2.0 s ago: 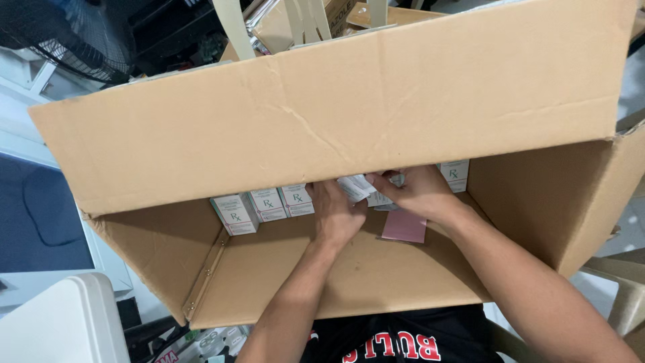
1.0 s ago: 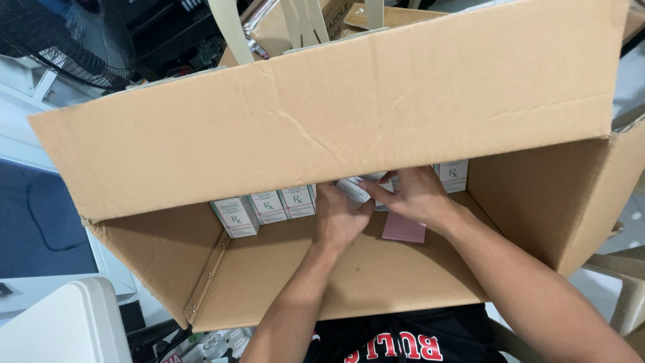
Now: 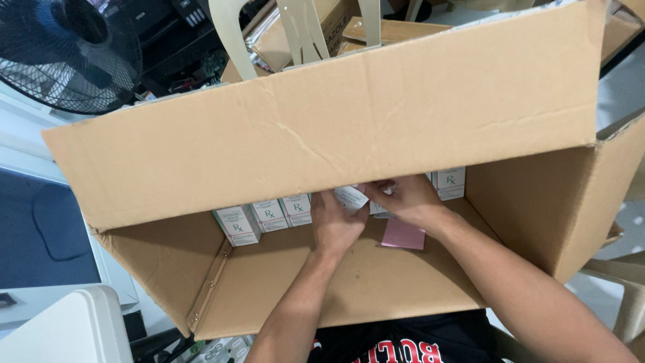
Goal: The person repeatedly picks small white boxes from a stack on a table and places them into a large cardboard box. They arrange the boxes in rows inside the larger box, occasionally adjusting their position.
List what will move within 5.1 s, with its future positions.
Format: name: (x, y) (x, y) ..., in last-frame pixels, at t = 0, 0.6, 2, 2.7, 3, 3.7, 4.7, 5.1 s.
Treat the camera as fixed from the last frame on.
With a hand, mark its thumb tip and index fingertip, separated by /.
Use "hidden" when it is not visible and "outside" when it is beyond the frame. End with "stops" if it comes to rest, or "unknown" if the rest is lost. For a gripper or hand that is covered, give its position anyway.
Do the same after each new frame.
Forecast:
white Rx medicine box: (351, 198) (372, 203) outside outside outside hidden hidden hidden
white Rx medicine box: hidden hidden (330, 211) (330, 211) (330, 211) (324, 203) (379, 207) (383, 201)
left hand: (365, 196)/(333, 172) (359, 181)/(351, 170) outside outside outside (318, 243)/(305, 222) (373, 197)/(363, 182) (386, 212)/(361, 173)
right hand: (363, 190)/(366, 180) (379, 169)/(382, 159) (373, 199)/(369, 178) (371, 204)/(364, 185) (368, 208)/(359, 188) (374, 193)/(369, 177) (377, 191)/(378, 170) (393, 180)/(392, 172)

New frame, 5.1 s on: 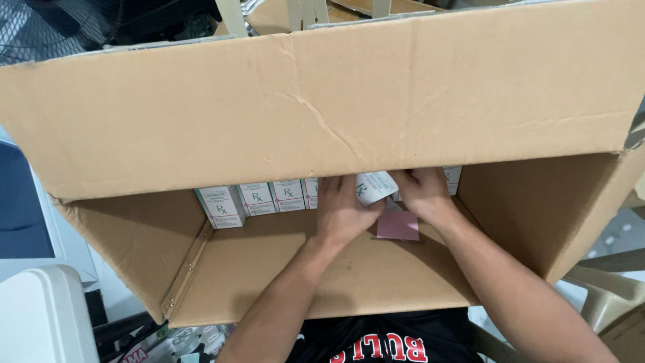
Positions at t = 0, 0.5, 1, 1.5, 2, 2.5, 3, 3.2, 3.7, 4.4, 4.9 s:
white Rx medicine box: (373, 188) (358, 185) (356, 185) (356, 185) (356, 185) (358, 185) (357, 185) (357, 184) (357, 185) (351, 184) (345, 186)
left hand: (381, 198)/(360, 155) (365, 192)/(347, 159) (365, 191)/(347, 158) (368, 193)/(346, 157) (368, 193)/(349, 157) (367, 194)/(358, 160) (365, 196)/(353, 161) (362, 196)/(354, 162) (360, 197)/(356, 161) (365, 191)/(343, 158) (365, 190)/(341, 160)
right hand: (391, 165)/(390, 158) (383, 174)/(383, 159) (382, 174)/(378, 169) (391, 168)/(384, 167) (387, 170)/(388, 160) (387, 169)/(387, 157) (381, 173)/(385, 159) (384, 169)/(390, 153) (377, 172)/(386, 152) (371, 176)/(377, 167) (362, 188)/(365, 171)

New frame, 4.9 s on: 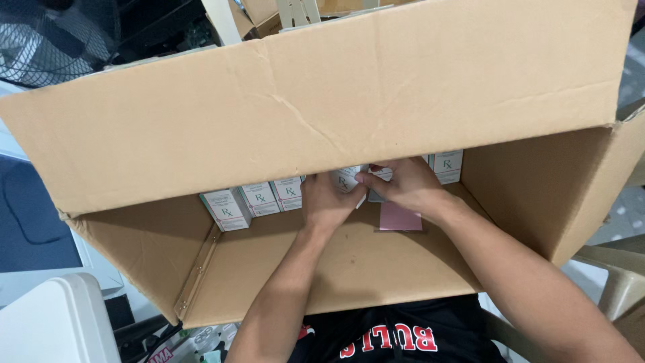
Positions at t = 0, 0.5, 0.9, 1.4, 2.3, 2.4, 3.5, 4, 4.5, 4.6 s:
white Rx medicine box: (348, 180) (346, 182) (351, 180) (364, 182) outside hidden outside hidden hidden hidden
left hand: (363, 182)/(338, 154) (362, 181)/(341, 154) (367, 186)/(341, 153) (354, 165)/(339, 159) outside unknown
right hand: (360, 181)/(362, 163) (360, 178)/(365, 166) (369, 182)/(373, 163) (382, 155)/(384, 151) (328, 248)/(321, 229) (328, 247)/(323, 229) (327, 225)/(320, 208) (328, 240)/(321, 221) (346, 212)/(342, 195) (345, 212)/(340, 195)

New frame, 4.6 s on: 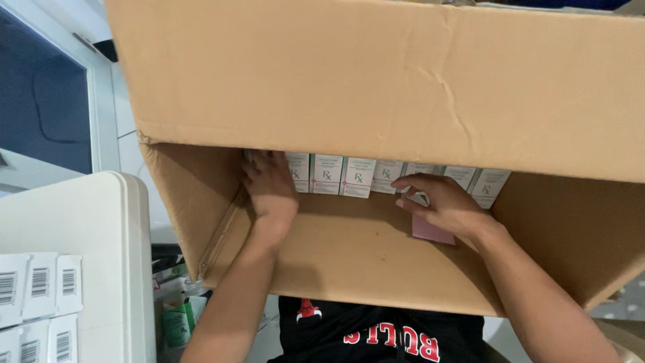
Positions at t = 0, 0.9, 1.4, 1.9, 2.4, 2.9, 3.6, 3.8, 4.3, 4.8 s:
white Rx medicine box: (262, 166) (392, 192) (391, 195) (402, 200) (392, 195) (394, 198) (389, 190) (390, 190) (391, 191) (384, 190)
left hand: (282, 171)/(265, 140) (406, 207)/(390, 159) (404, 209)/(389, 168) (402, 196)/(392, 160) (396, 215)/(399, 168) (401, 212)/(411, 172) (398, 205)/(392, 162) (397, 204)/(390, 158) (400, 208)/(397, 162) (398, 203)/(386, 161)
right hand: (399, 205)/(395, 186) (420, 187)/(426, 163) (420, 200)/(414, 175) (419, 192)/(429, 171) (425, 193)/(424, 177) (425, 203)/(425, 182) (435, 188)/(424, 181) (431, 188)/(430, 173) (422, 184)/(422, 167) (429, 196)/(415, 187)

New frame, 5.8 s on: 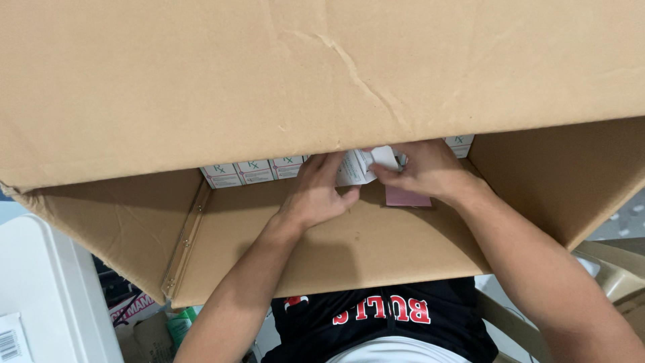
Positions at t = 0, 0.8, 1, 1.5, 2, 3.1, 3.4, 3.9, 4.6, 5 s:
white Rx medicine box: (357, 167) (351, 167) (346, 162) (347, 163) (364, 167) (353, 173) (369, 189) (366, 183) (368, 190) (363, 189)
left hand: (355, 192)/(346, 139) (355, 184)/(349, 145) (344, 170)/(339, 144) (342, 171)/(343, 146) (357, 182)/(350, 147) (374, 184)/(350, 145) (378, 191)/(356, 150) (367, 177)/(350, 158) (357, 169)/(350, 152) (346, 164)/(347, 154)
right hand: (375, 174)/(371, 148) (377, 183)/(370, 168) (368, 175)/(369, 151) (370, 164)/(369, 140) (369, 170)/(378, 134) (376, 162)/(376, 143) (381, 158)/(383, 140) (377, 163)/(380, 139) (375, 163)/(375, 146) (381, 177)/(368, 164)

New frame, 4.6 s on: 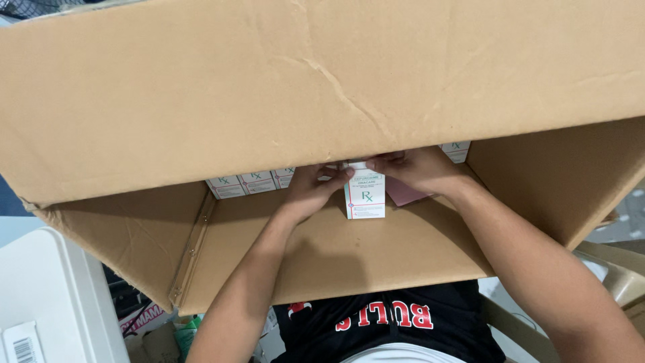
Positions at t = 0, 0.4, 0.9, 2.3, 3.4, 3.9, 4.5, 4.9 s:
white Rx medicine box: (365, 192) (360, 191) (343, 190) outside hidden hidden hidden hidden
pink paper pad: (406, 194) (404, 192) (392, 212) hidden (396, 186) (374, 183) (372, 183) (379, 187)
left hand: (353, 171)/(346, 154) (342, 167)/(343, 157) (362, 208)/(318, 151) outside (359, 173)/(354, 162) (331, 138)/(319, 121) (318, 134)/(313, 119) (318, 141)/(316, 126)
right hand: (370, 165)/(370, 149) (376, 178)/(363, 167) (368, 171)/(360, 149) (325, 205)/(316, 180) (406, 191)/(401, 168) (379, 194)/(369, 164) (372, 188)/(356, 158) (367, 169)/(377, 150)

